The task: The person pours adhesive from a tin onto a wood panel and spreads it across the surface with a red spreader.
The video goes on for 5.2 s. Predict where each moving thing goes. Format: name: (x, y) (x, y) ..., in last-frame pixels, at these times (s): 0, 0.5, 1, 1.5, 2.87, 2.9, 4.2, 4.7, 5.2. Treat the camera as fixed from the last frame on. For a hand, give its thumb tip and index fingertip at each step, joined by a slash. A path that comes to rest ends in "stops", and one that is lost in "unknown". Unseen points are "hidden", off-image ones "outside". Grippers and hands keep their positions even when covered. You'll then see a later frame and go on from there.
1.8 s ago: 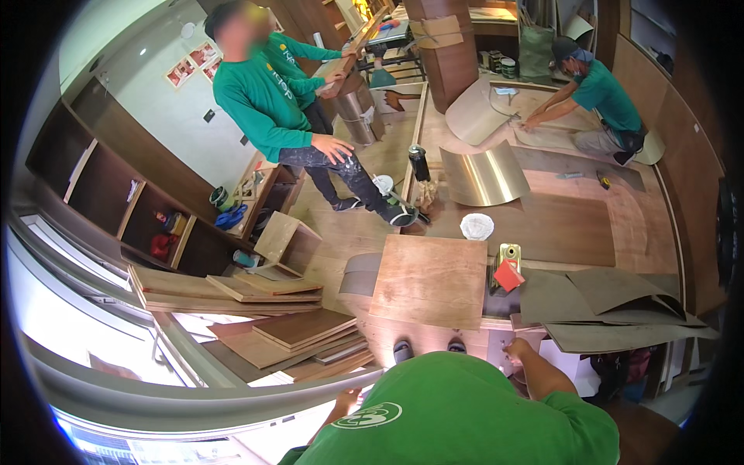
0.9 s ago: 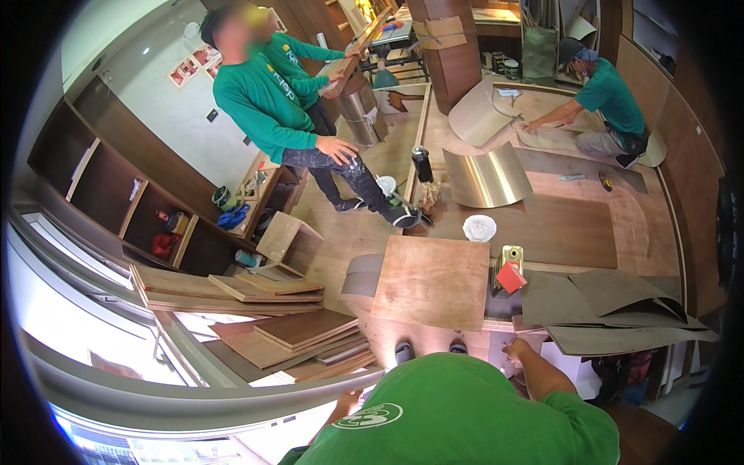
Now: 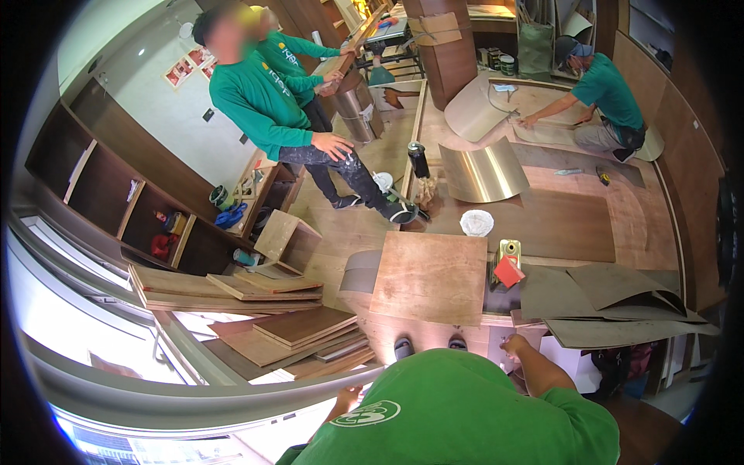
red plastic spreader: (508, 272) (508, 272) (508, 272) (508, 272) (470, 289) (467, 286) (340, 377) (341, 386) (356, 331)
black and gold adhesive tin: (508, 255) (508, 255) (508, 255) (508, 255) (508, 255) (508, 255) (510, 262) (511, 258) (492, 263)
left hand: (357, 383)/(362, 390) (369, 381)/(369, 388) (355, 391)/(352, 397) (352, 389)/(351, 396) (408, 336)/(408, 338) (416, 331)/(415, 333) (332, 394)/(334, 398) (337, 402)/(337, 409) (356, 345)/(363, 348)
right hand: (499, 347)/(505, 346) (505, 347)/(511, 343) (493, 350)/(500, 352) (509, 294)/(506, 298) (477, 301)/(473, 304) (474, 299)/(470, 302) (495, 281)/(528, 272) (502, 272)/(532, 265) (496, 284)/(518, 252)

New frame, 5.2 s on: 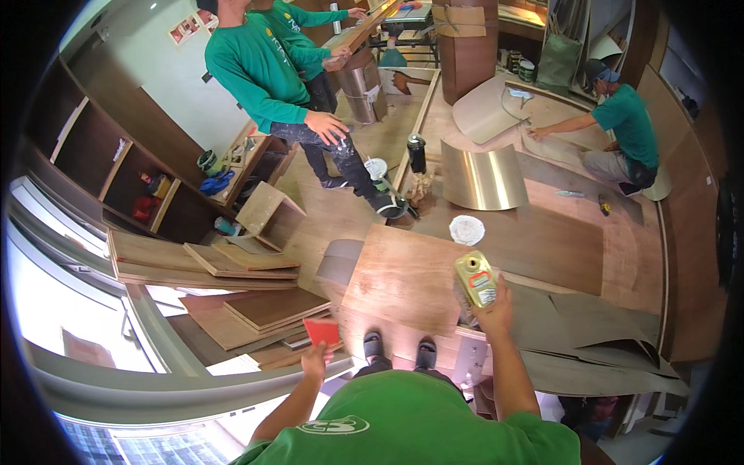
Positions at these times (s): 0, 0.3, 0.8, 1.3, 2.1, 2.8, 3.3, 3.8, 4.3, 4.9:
red plastic spreader: (322, 332) (362, 271) (370, 275) (376, 267) (319, 302) (315, 317) (300, 313) (309, 315) stops
black and gold adhesive tin: (474, 282) (426, 304) (376, 381) (368, 365) (410, 309) (411, 293) (404, 279) (411, 278) (402, 265) (413, 268)
left hand: (322, 342)/(329, 346) (361, 282)/(369, 287) (363, 298)/(376, 288) (361, 296)/(375, 285) (322, 309)/(328, 312) (317, 326)/(319, 331) (299, 320)/(304, 323) (308, 321)/(312, 325) stops
right hand: (475, 305)/(504, 275) (446, 329)/(466, 273) (391, 366)/(380, 305) (376, 374)/(425, 289) (426, 328)/(457, 273) (419, 296)/(439, 247) (410, 279)/(428, 227) (413, 274)/(429, 226) (404, 266)/(412, 218) (410, 267)/(421, 219)

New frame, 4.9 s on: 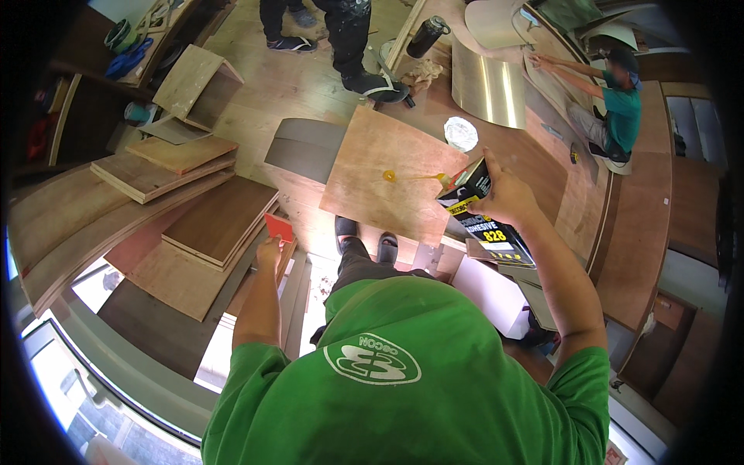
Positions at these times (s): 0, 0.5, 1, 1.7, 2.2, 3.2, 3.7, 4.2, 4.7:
red plastic spreader: (279, 228) (278, 226) (279, 226) (276, 221) (279, 215) (278, 217) (263, 233) (263, 291) (291, 263)
black and gold adhesive tin: (484, 213) (485, 215) (487, 219) (477, 224) (486, 225) (497, 222) (522, 198) (505, 171) (499, 163)
left hand: (279, 235)/(282, 239) (279, 233)/(281, 237) (279, 232)/(282, 236) (276, 228)/(278, 233) (278, 221)/(280, 228) (277, 224)/(279, 229) (264, 242)/(265, 246) (265, 303)/(266, 307) (291, 278)/(289, 279)
right hand: (477, 209)/(491, 150) (481, 212)/(498, 150) (484, 213)/(503, 155) (481, 235)/(518, 197) (487, 239)/(528, 205) (500, 249)/(530, 223) (526, 206)/(545, 203) (507, 171)/(523, 177) (489, 174)/(511, 183)

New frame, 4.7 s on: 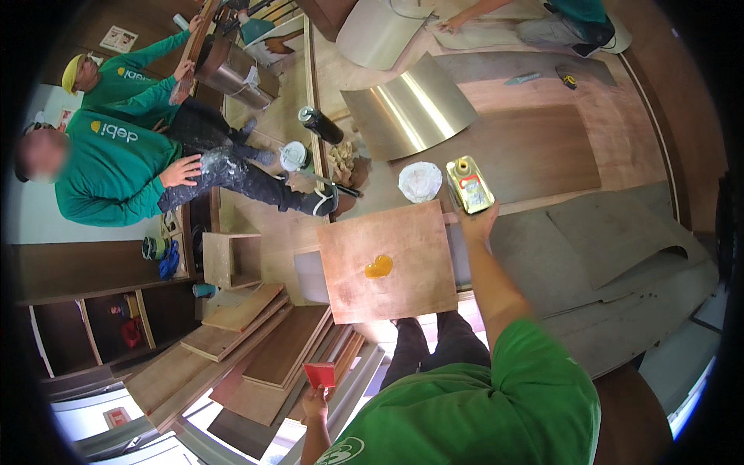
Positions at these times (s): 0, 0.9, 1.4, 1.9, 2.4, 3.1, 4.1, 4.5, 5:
red plastic spreader: (320, 374) (322, 365) (324, 368) (317, 359) (328, 361) (331, 361) (326, 354) stops
black and gold adhesive tin: (468, 186) (474, 199) (479, 209) stops
left hand: (321, 386)/(323, 385) (324, 374)/(327, 376) (326, 369)/(332, 371) (320, 368)/(323, 370) (330, 370)/(334, 372) (334, 370)/(336, 371) (330, 362)/(331, 362) (335, 372)/(336, 373) (332, 368)/(334, 367)
right hand: (463, 209)/(496, 197) (469, 216)/(505, 212) (477, 212)/(513, 197) (513, 167)/(530, 145) (541, 84)/(541, 92) (548, 88)/(546, 87) unknown

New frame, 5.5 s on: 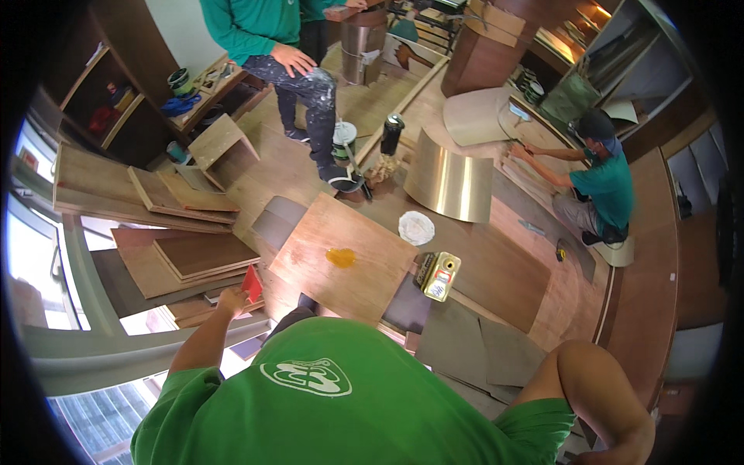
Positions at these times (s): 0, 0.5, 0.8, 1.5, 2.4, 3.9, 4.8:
red plastic spreader: (251, 284) (250, 284) (257, 283) (277, 267) (445, 238) (378, 284) (376, 278)
left hand: (247, 294)/(245, 297) (248, 292)/(244, 294) (252, 291)/(250, 297) (266, 276)/(269, 283) (341, 278)/(340, 283) (255, 326)/(253, 336) (284, 271)/(277, 261)
right hand: outside outside outside (546, 406)/(529, 402) (450, 247)/(441, 243) (381, 281)/(377, 283) (376, 278)/(375, 280)

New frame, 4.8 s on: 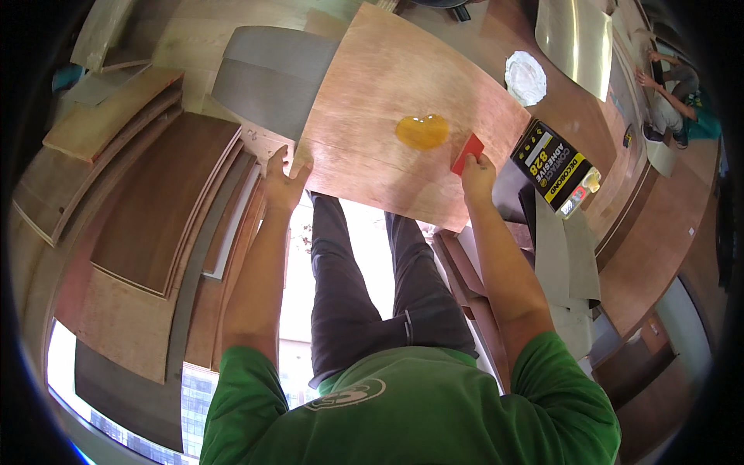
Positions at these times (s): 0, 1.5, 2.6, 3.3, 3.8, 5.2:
red plastic spreader: (467, 153) (413, 56) (400, 51) (405, 20) (397, 12) (353, 42)
left hand: (309, 165)/(286, 147) (318, 168)/(300, 150) (313, 175)/(303, 158) stops
right hand: (469, 156)/(464, 155) (411, 64)/(413, 54) (398, 38)/(399, 44) (398, 10)/(405, 12) (391, 0)/(397, 8) (357, 36)/(363, 34)

